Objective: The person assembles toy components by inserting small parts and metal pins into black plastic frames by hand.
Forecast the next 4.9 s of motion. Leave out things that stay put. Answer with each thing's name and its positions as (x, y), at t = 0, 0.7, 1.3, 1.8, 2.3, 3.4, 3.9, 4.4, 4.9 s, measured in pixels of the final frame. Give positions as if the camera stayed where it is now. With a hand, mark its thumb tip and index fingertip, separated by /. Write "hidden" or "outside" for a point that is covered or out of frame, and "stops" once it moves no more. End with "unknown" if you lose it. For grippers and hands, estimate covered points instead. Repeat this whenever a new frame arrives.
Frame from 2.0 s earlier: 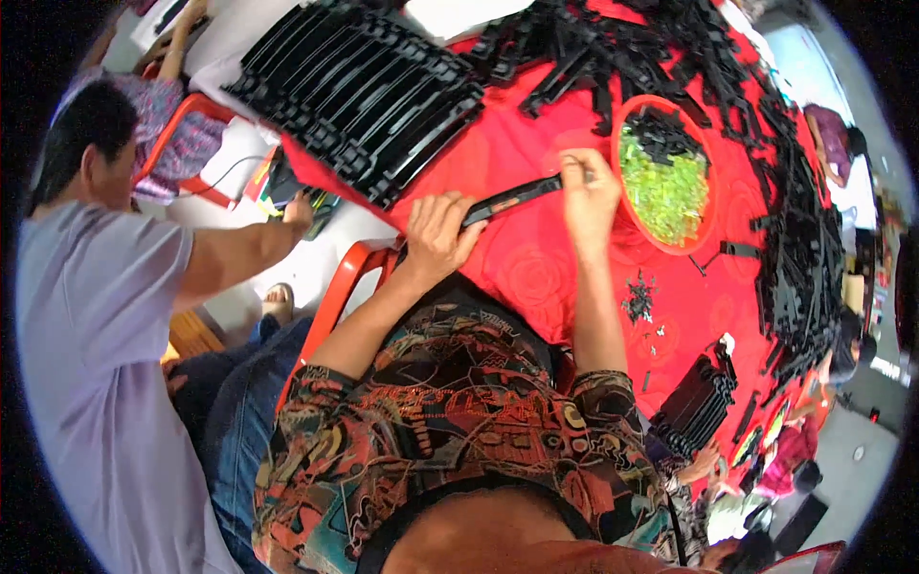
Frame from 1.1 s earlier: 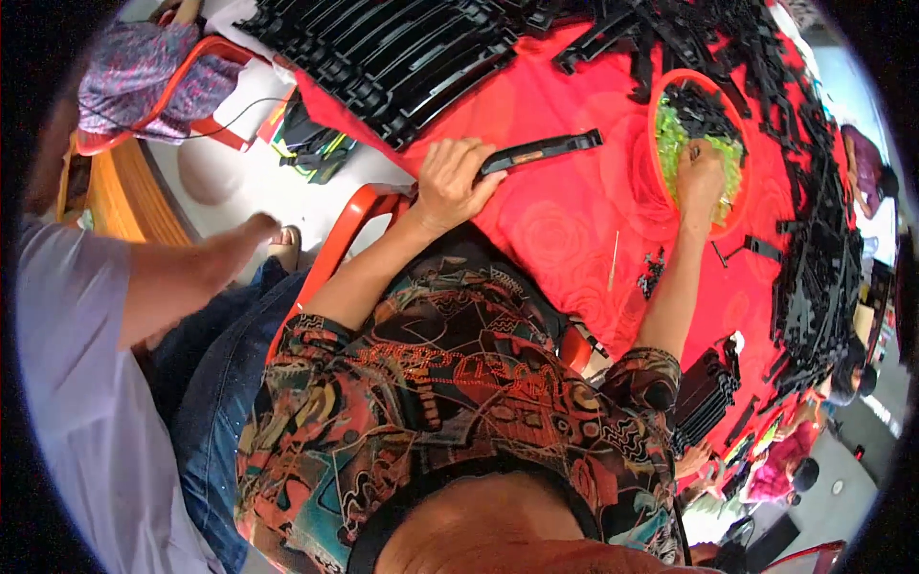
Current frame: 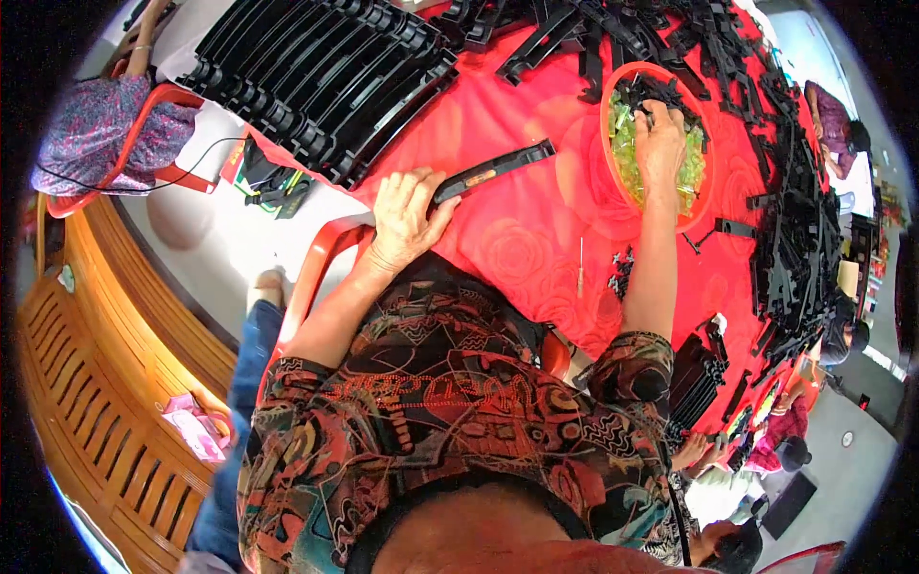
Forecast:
small metal pin tool: (648, 119) (602, 172) (534, 187) (535, 193) (518, 195) (518, 194) (515, 182) (510, 184) (560, 226)
small black plastic insert: hidden (552, 157) (493, 176) (496, 179) (480, 187) (481, 187) (480, 185) (476, 187) hidden
left hand: (451, 198)/(441, 172) (453, 199)/(444, 163) (445, 208)/(444, 177) (442, 209)/(443, 177) (439, 211)/(447, 182) (455, 211)/(462, 194) (455, 210)/(462, 194) (451, 212)/(467, 198) (450, 214)/(472, 194)
right hand: (642, 114)/(649, 106) (569, 157)/(571, 149) (506, 174)/(509, 163) (514, 171)/(520, 171) (500, 183)/(506, 179) (503, 184)/(511, 182) (501, 179)/(515, 178) (500, 181)/(512, 179) (595, 182)/(579, 173)

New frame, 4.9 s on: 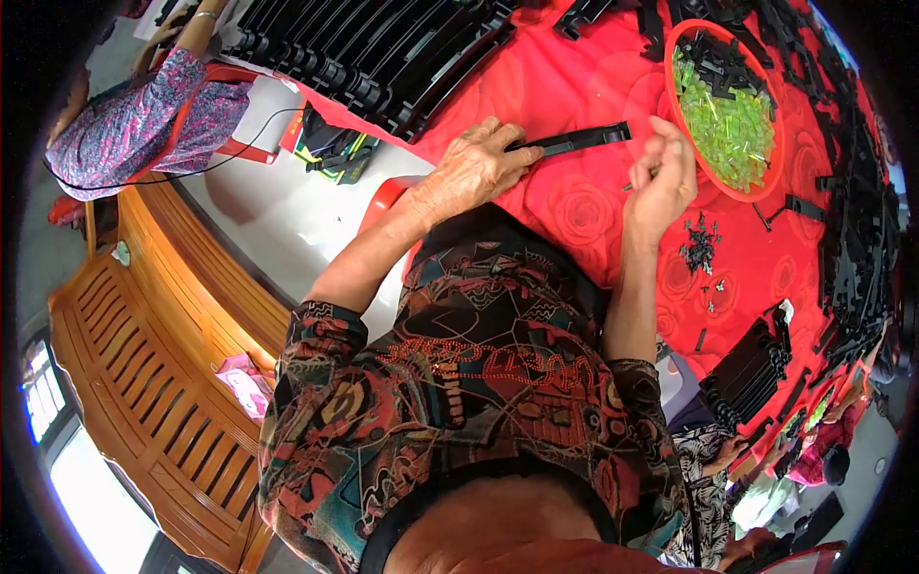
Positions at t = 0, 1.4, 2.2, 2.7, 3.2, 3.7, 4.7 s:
long black plastic frame: (547, 145) (556, 145) (559, 155) (545, 144) (527, 139) (523, 143) (520, 146)
small metal pin tool: (632, 185) hidden hidden (573, 161) (578, 193) (571, 144) (549, 142)
left hand: (518, 171)/(540, 150) (532, 168)/(537, 156) (524, 163)/(531, 153) (534, 140)/(532, 113) (506, 134)/(516, 125) (501, 161)/(505, 142) (502, 165)/(511, 149)
right hand: (667, 140)/(650, 130) (623, 109)/(604, 97) (591, 150)/(597, 134) (556, 156)/(566, 162) (600, 147)/(581, 131) (653, 117)/(625, 109) (614, 93)/(586, 95)

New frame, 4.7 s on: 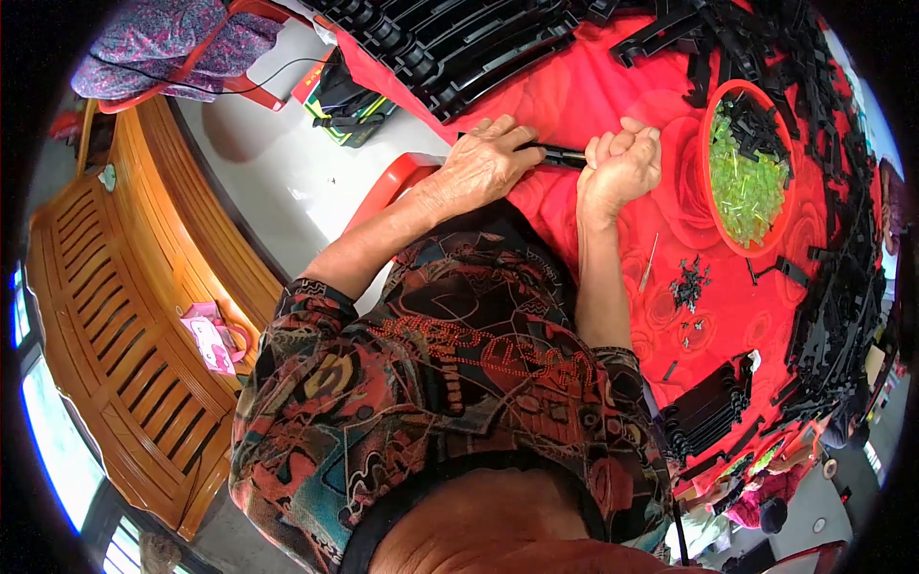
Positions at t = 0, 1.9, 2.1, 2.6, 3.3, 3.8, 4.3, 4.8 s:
long black plastic frame: (549, 154) (550, 155) (551, 156) (547, 144) (511, 37) outside outside hidden
small metal pin tool: (577, 156) hidden hidden (602, 158) (668, 180) (658, 169) (655, 166) (649, 158)
left hand: (525, 166)/(538, 154) (521, 167)/(548, 155) (522, 169)/(549, 156) (526, 158)/(541, 145) (487, 73)/(487, 55) outside outside (487, 18)/(492, 3)
right hand: (652, 128)/(625, 123) (650, 128)/(620, 122) (646, 126)/(615, 122) (691, 153)/(668, 142) (664, 156)/(648, 150) (655, 148)/(642, 144) (653, 146)/(642, 143) (648, 141)/(637, 139)

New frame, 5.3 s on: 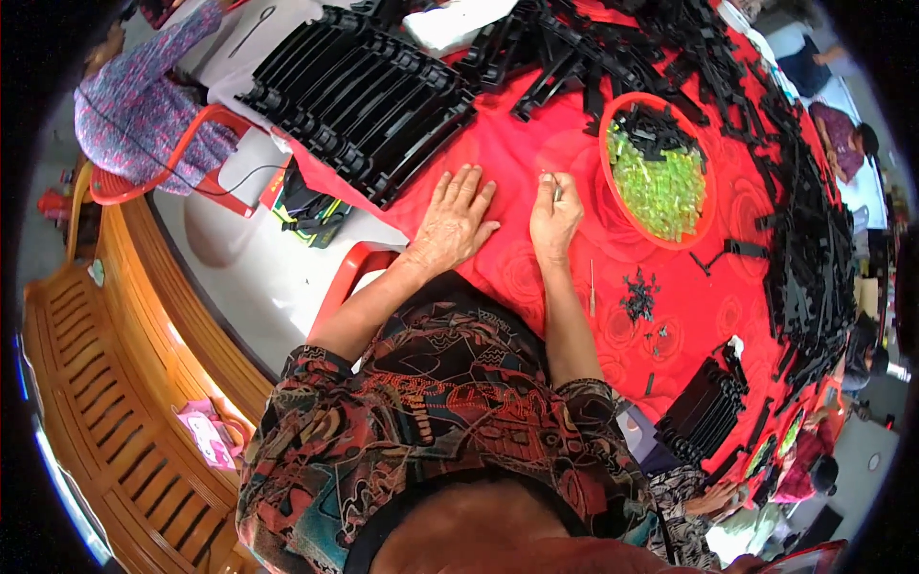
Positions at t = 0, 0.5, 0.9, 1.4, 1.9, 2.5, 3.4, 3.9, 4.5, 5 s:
long black plastic frame: (544, 86) (549, 82) (543, 144) (485, 212) (488, 198) (485, 199) (482, 211) stops
small metal pin tool: (556, 188) (544, 91) (579, 151) (593, 166) (606, 182) (623, 131) (531, 200) (521, 202) (518, 203) (502, 210)
left hand: (494, 223)/(490, 182) (500, 222)/(494, 184) (489, 215)/(482, 181) (467, 229)/(460, 193) (459, 212)/(459, 181) (461, 212)/(461, 183) (472, 234)/(474, 207) (474, 233)/(479, 213) stops
right hand: (547, 175)/(546, 179) (531, 87)/(559, 100) (558, 156)/(557, 158) (545, 210)/(532, 186) (592, 176)/(598, 166) (621, 136)/(631, 130) (512, 189)/(521, 192) (506, 197)/(516, 199) (507, 200)/(518, 196) (498, 210)/(504, 203)

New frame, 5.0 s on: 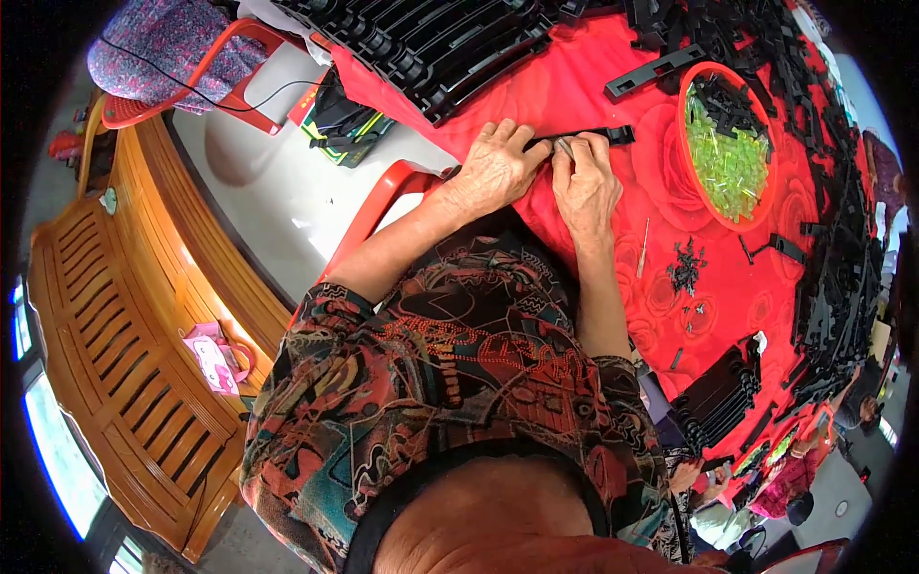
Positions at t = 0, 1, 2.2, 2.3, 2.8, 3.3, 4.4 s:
small metal pin tool: (566, 149) (618, 168) (560, 147) hidden hidden hidden hidden
left hand: (533, 164)/(545, 144) (535, 161)/(547, 146) (534, 171)/(548, 151) (530, 174)/(546, 152) (533, 173)/(539, 158) stops
right hand: (561, 148)/(568, 141) (605, 149)/(600, 141) (607, 117)/(573, 105) (600, 119)/(568, 109) (575, 119)/(551, 115) (610, 115)/(593, 99) (568, 128)/(550, 126)

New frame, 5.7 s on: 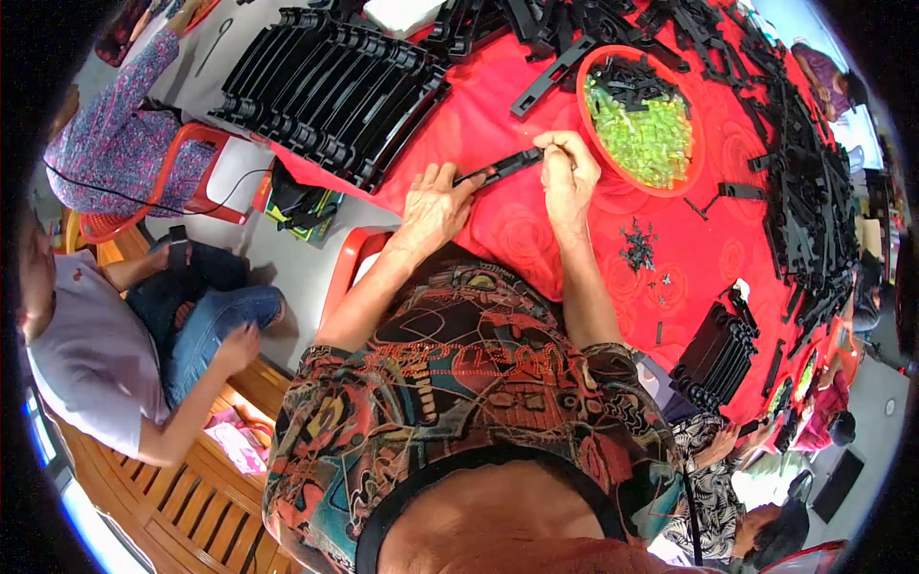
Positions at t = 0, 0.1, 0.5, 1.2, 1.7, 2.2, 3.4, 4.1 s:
small metal pin tool: hidden (581, 150) (643, 105) (695, 131) (698, 118) (700, 111) (536, 218) (549, 169)
small black plastic insert: hidden hidden hidden hidden hidden hidden (494, 216) (505, 171)
left hand: (469, 201)/(484, 176) (467, 202)/(483, 175) (467, 199)/(477, 175) (465, 200)/(478, 174) (463, 200)/(479, 174) (467, 200)/(480, 173) (480, 221)/(480, 230) (462, 222)/(456, 215)
right hand: (553, 148)/(543, 143) (566, 137)/(561, 131) (636, 97)/(640, 93) (689, 122)/(691, 124) (690, 114)/(701, 114) (703, 117)/(710, 121) (507, 213)/(513, 206) (514, 167)/(517, 168)

